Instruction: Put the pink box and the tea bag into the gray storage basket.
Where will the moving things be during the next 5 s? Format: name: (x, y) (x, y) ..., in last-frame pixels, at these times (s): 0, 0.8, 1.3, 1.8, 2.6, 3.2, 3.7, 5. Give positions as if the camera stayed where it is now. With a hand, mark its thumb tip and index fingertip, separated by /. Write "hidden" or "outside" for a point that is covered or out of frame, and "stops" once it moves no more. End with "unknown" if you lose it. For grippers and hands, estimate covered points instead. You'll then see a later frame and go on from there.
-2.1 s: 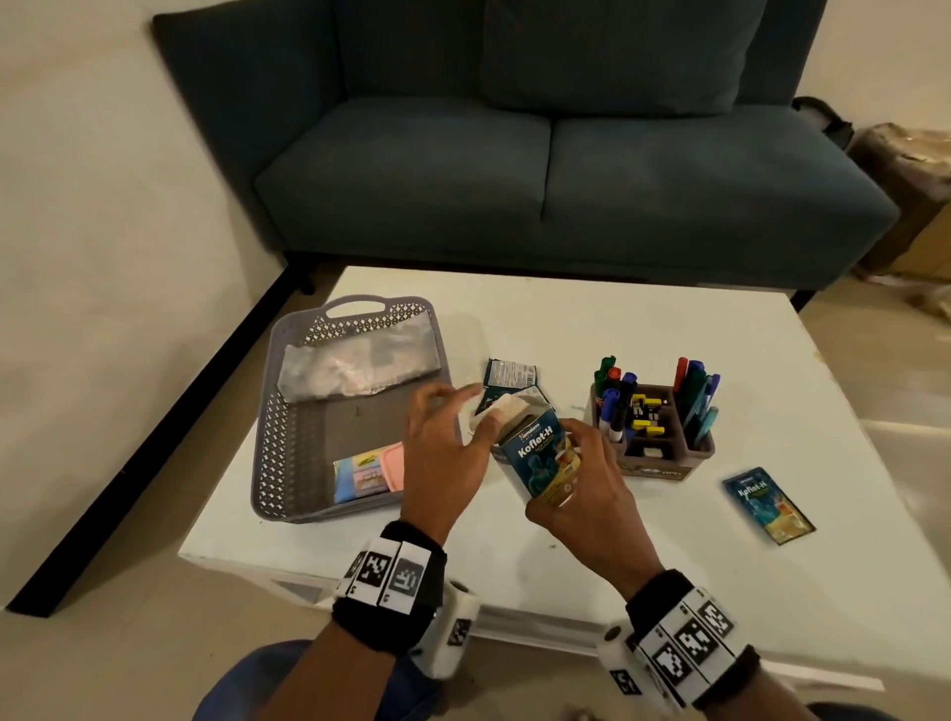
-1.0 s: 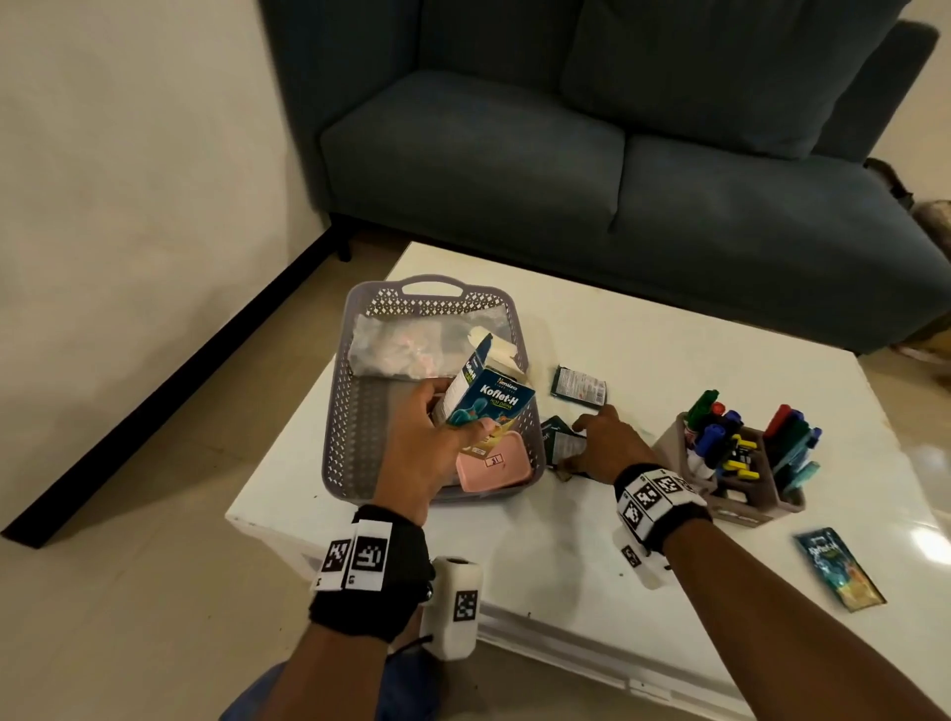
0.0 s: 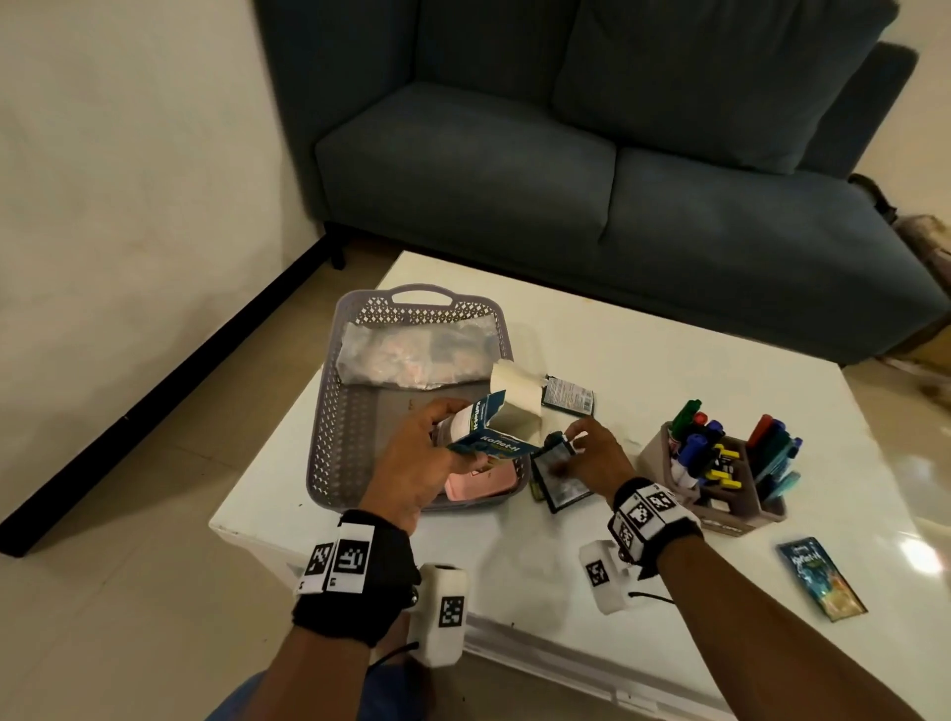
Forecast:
teal Koflet-H carton: (493, 424) (515, 428) (525, 441) (537, 457) (504, 418) (488, 401) (523, 428) (761, 529)
teal tea bag sachet: (560, 474) (574, 441) (596, 444) (593, 443) hidden hidden hidden hidden
teal tea bag sachet: (568, 395) (568, 395) (568, 395) (568, 395) (573, 397) (579, 358) (558, 422) hidden
left hand: (486, 467)/(481, 412) (512, 466)/(507, 412) (515, 473)/(512, 427) (537, 489)/(540, 444) (501, 456)/(491, 397) (476, 436)/(468, 393) (516, 456)/(509, 407) (732, 564)/(749, 508)
right hand: (554, 479)/(565, 446) (576, 456)/(571, 439) (612, 449)/(596, 445) (576, 455)/(580, 425) (582, 379)/(584, 359) (576, 363)/(598, 322) (586, 424)/(568, 403) (847, 601)/(858, 583)

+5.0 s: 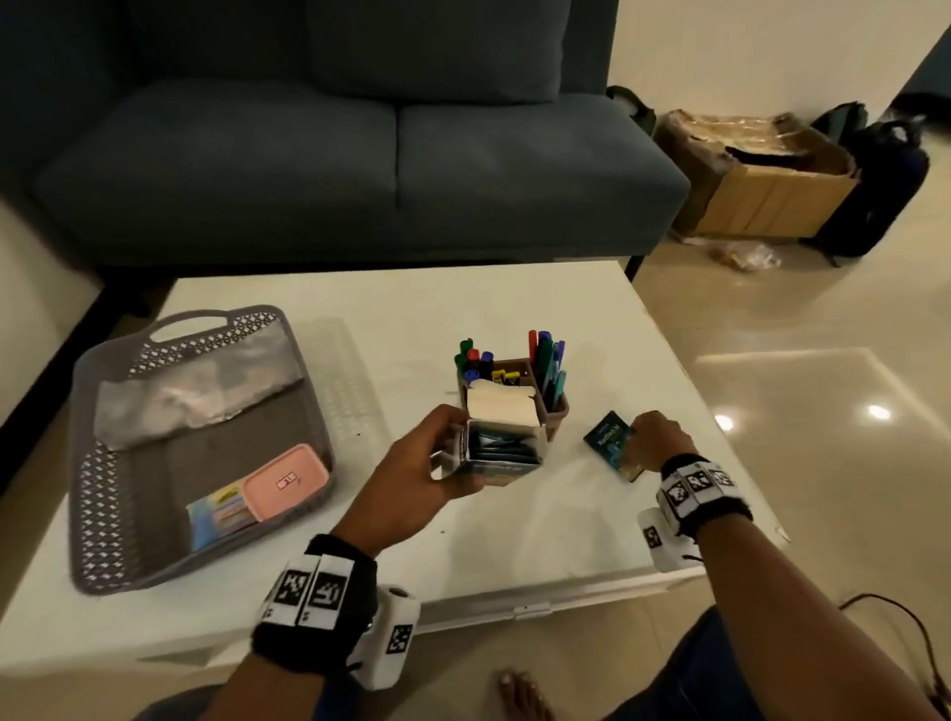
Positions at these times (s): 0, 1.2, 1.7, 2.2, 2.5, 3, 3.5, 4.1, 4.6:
teal Koflet-H carton: (495, 442) (460, 447) (460, 447) (455, 439) (457, 496) (478, 606) (459, 627) (450, 624) (451, 638)
teal tea bag sachet: (614, 443) (473, 441) hidden hidden hidden hidden hidden hidden hidden
left hand: (481, 481)/(480, 428) (448, 483)/(444, 439) (452, 480)/(446, 422) (466, 476)/(431, 386) (487, 587)/(389, 423) outside/(480, 677) outside/(385, 660) outside/(424, 718) outside/(421, 714)
right hand: (625, 459)/(634, 440) (489, 447)/(464, 431) (490, 428)/(467, 423) (496, 402)/(490, 381) (496, 455)/(495, 442) (550, 647)/(549, 654) (507, 682)/(503, 695) (482, 712)/(460, 682) (468, 709)/(454, 696)

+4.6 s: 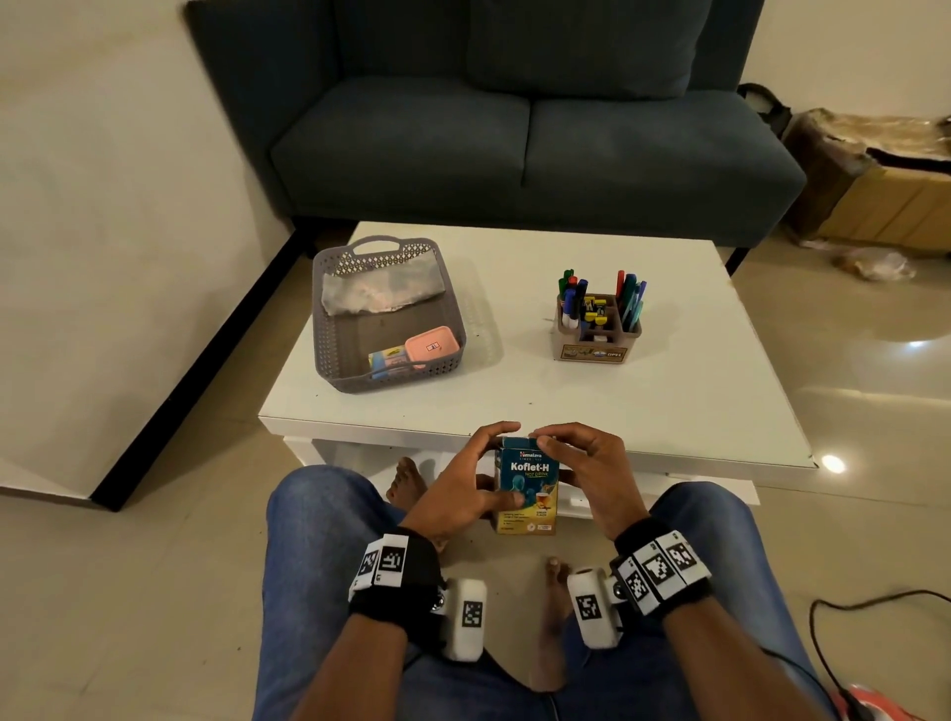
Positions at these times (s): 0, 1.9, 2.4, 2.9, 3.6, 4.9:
teal Koflet-H carton: (526, 485) (336, 307) stops
pen holder with markers: (597, 324) (597, 324) (597, 324) (597, 324) (555, 290) (412, 303)
left hand: (526, 497)/(521, 428) (338, 360)/(324, 356) (353, 364)/(341, 351) (506, 348)/(502, 341) (534, 312)/(521, 281) (393, 328)/(387, 290)
right hand: (546, 439)/(538, 435) (354, 314)/(344, 293) (413, 290)/(424, 277) (642, 331)/(636, 329) (588, 290)/(580, 293) (440, 296)/(447, 299)

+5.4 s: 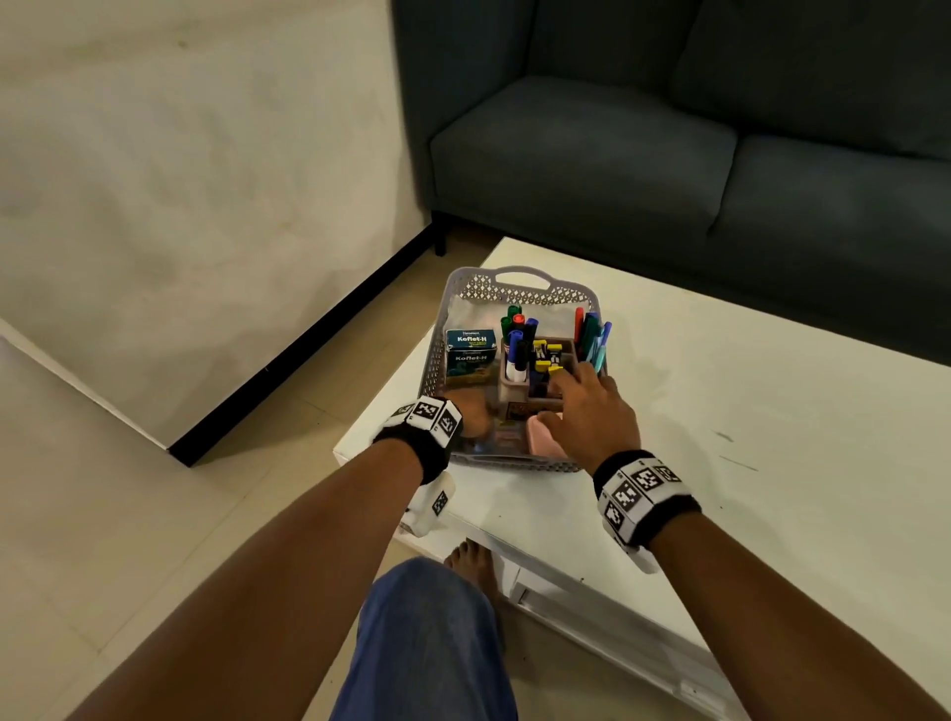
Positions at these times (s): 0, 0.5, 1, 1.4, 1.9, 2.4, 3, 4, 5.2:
pink box: (542, 437) (542, 437) (541, 429) (501, 406) (436, 383) (449, 388) (462, 398) stops
light blue and yellow packet: (505, 437) (506, 432) (507, 435) (486, 438) (551, 430) (551, 430) (513, 434) (520, 433) (524, 432)
left hand: (481, 431)/(482, 422) (497, 434)/(496, 411) (501, 441)/(493, 421) (479, 409)/(491, 408) (400, 399)/(416, 379) (436, 425)/(439, 401) (433, 425)/(430, 389) (432, 408)/(451, 384) (444, 377)/(440, 341)
right hand: (542, 417)/(556, 391) (561, 385)/(563, 382) (525, 438)/(553, 396) (480, 421)/(515, 389) (428, 375)/(456, 353) (443, 391)/(448, 391) (542, 440)/(545, 444) (525, 471)/(537, 438) (564, 451)/(589, 416)

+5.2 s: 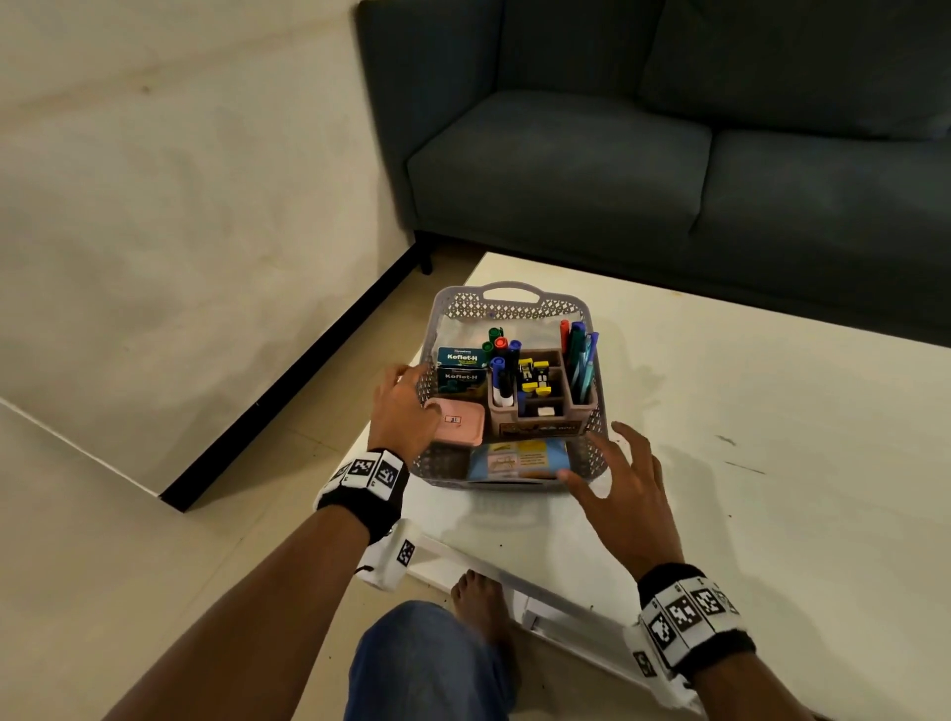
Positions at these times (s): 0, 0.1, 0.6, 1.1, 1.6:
teal Koflet-H carton: (461, 372) (461, 372) (472, 355) (486, 279) (483, 274)
pen holder with markers: (538, 387) (538, 387) (546, 380) (548, 304) (541, 302)
pink box: (455, 421) (455, 421) (460, 403) (472, 316) (470, 311)
light blue and yellow packet: (519, 459) (519, 459) (519, 446) (517, 353) (512, 348)
gray storage basket: (507, 389) (507, 389) (516, 380) (520, 308) (518, 304)
left hand: (431, 407)/(425, 370) (416, 418)/(406, 385) (425, 398)/(428, 405) (446, 304)/(441, 311) (442, 298)/(437, 297)
right hand: (561, 477)/(584, 437) (563, 482)/(583, 443) (553, 470)/(569, 468) (540, 366)/(562, 365) (526, 357)/(549, 358)

